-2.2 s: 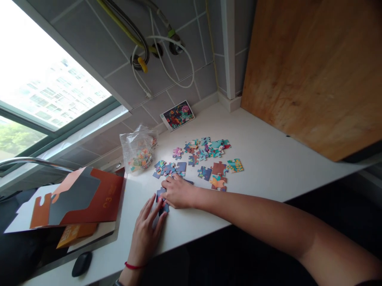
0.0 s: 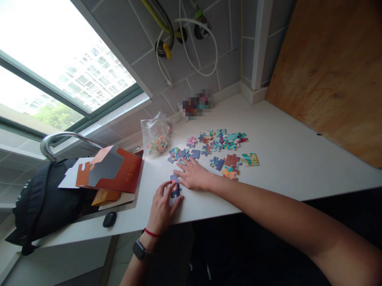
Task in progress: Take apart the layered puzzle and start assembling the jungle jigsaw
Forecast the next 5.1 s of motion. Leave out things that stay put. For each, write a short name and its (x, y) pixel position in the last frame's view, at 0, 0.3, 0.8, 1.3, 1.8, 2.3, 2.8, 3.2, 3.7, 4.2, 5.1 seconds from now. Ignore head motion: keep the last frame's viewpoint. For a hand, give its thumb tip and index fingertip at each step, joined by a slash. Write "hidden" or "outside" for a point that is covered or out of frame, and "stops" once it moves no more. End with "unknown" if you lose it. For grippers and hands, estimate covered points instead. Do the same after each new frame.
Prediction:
navy puzzle section with red animal: (175, 186) (176, 187) (176, 188) (176, 188) (176, 188) (176, 188) (176, 188) (176, 188) (176, 188) (177, 185) (188, 183)
left hand: (180, 195)/(177, 182) (183, 189)/(179, 172) (185, 151)/(184, 144) (197, 147)/(200, 135) (190, 121)/(192, 119) (224, 117)/(227, 119) (207, 160)/(211, 144) (171, 165)/(170, 163) (169, 182)/(170, 174) (171, 185)/(170, 176) (180, 178)/(185, 172)
right hand: (179, 181)/(174, 172) (184, 170)/(181, 161) (191, 159)/(189, 153) (198, 144)/(194, 139) (195, 146)/(197, 133) (198, 141)/(201, 144) unknown

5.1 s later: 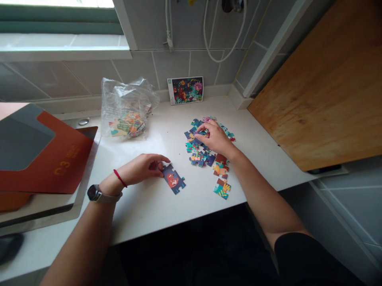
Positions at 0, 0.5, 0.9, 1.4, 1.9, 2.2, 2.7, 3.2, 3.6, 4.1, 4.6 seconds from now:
left hand: (166, 173)/(169, 165) (167, 164)/(167, 161) (167, 165)/(167, 161) (168, 165)/(167, 161) (168, 164)/(168, 161) (171, 160)/(169, 159) (191, 135)/(189, 130) (186, 136)/(185, 133) (189, 139)/(184, 134) (187, 138)/(183, 132) (188, 137)/(186, 132)
right hand: (196, 135)/(197, 133) (191, 150)/(190, 147) (197, 144)/(191, 136) (200, 135)/(193, 135) (195, 138)/(193, 135) (193, 151)/(191, 139) (197, 143)/(191, 135) (196, 140)/(190, 130) (198, 139)/(191, 130) (200, 136)/(196, 130) (200, 132)/(197, 125)

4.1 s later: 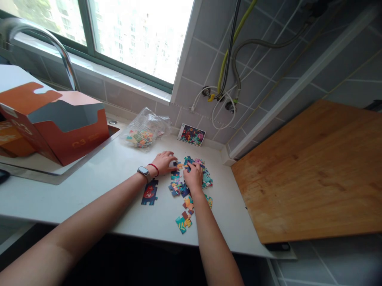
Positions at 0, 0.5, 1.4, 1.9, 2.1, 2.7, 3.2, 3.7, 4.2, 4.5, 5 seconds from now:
navy puzzle section with orange lion: (181, 166) (182, 164) (180, 163) (179, 163) (180, 164) (178, 162) (173, 163) (167, 162) (166, 167) (172, 173) (179, 188)
bunch of colorful jigsaw pieces: (198, 176) (198, 176) (198, 176) (198, 176) (198, 176) (198, 176) (198, 176) (198, 176) (198, 176) (198, 176) (208, 169)
left hand: (176, 166)/(176, 160) (177, 165)/(178, 161) (179, 157)/(180, 152) (180, 157)/(180, 152) (181, 158)/(180, 152) (182, 157)/(179, 153) (176, 164)/(176, 153) (168, 167)/(175, 156) (167, 170)/(175, 160) (174, 175)/(181, 165) (180, 186)/(189, 181)
right hand: (187, 170)/(186, 163) (188, 166)/(188, 160) (187, 163)/(190, 160) (186, 163)/(189, 161) (186, 163)/(189, 161) (184, 163)/(187, 161) (181, 163)/(183, 161) (174, 182)/(174, 174) (182, 173)/(180, 169) (175, 189)/(176, 171) (192, 176)/(190, 171)

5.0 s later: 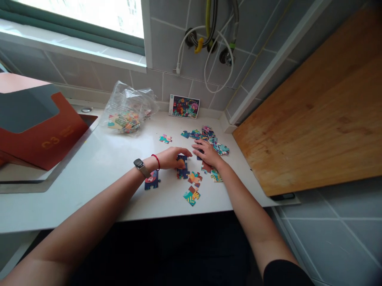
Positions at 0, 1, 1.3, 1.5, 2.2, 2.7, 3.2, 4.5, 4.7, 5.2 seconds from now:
orange puzzle piece: (195, 179) (195, 179) (195, 179) (195, 179) (195, 179) (195, 179) (197, 179) (196, 158) stops
left hand: (182, 164)/(191, 157) (184, 161)/(187, 160) (176, 152)/(177, 154) (160, 145)/(162, 146) (154, 176)/(159, 169) (197, 215)/(204, 203) (188, 208)/(193, 207) (185, 175)/(194, 166) (185, 176)/(188, 168) (186, 174)/(189, 167)
right hand: (193, 151)/(191, 147) (204, 142)/(200, 143) (206, 141)/(203, 142) (206, 141)/(203, 141) (191, 153)/(190, 150) (195, 151)/(192, 151) (198, 186)/(195, 175) (204, 158)/(204, 147) (210, 153)/(209, 149) (225, 144)/(224, 137)

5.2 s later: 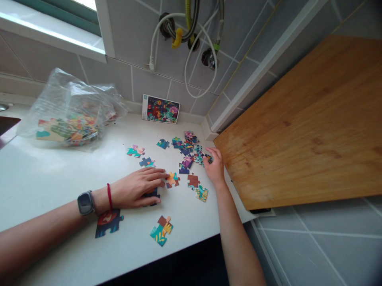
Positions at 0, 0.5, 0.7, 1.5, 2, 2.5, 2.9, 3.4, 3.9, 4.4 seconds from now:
brown puzzle piece with teal corner: hidden hidden hidden (194, 144) (194, 138) (171, 172) (171, 173) (170, 160) (172, 165) (170, 174)
left hand: (160, 200)/(165, 189) (160, 201)/(170, 187) (160, 201)/(169, 187) (161, 195)/(168, 186) (160, 197)/(169, 186) (159, 185)/(161, 187) (158, 183)/(163, 183) (157, 178)/(170, 170) (157, 180)/(171, 166) (157, 182)/(165, 179)
right hand: (207, 156)/(206, 147) (188, 150)/(187, 146) (184, 144)/(185, 142) (189, 146)/(194, 143) (196, 138)/(197, 134) (172, 168)/(168, 167) (173, 167)/(168, 167) (174, 162)/(171, 150) (170, 170)/(168, 160) (169, 171)/(165, 166)

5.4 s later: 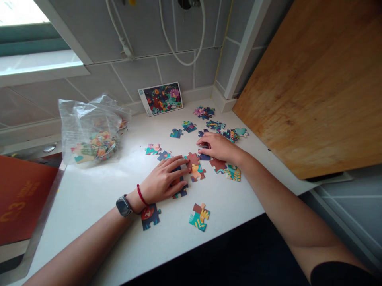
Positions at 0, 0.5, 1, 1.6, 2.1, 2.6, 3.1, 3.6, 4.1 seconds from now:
brown puzzle piece with teal corner: (193, 160) (192, 159) (190, 155) (187, 154) stops
dark floral puzzle piece: hidden hidden hidden hidden (215, 139) (214, 140) (215, 141) (190, 140) (185, 142)
right hand: (200, 151)/(196, 147) (194, 167)/(188, 154) (191, 161)/(187, 150) (222, 138)/(224, 123) (235, 130)/(240, 125) (214, 148)/(204, 143) (216, 150)/(213, 143) (186, 141)/(190, 138) (184, 141)/(182, 142)

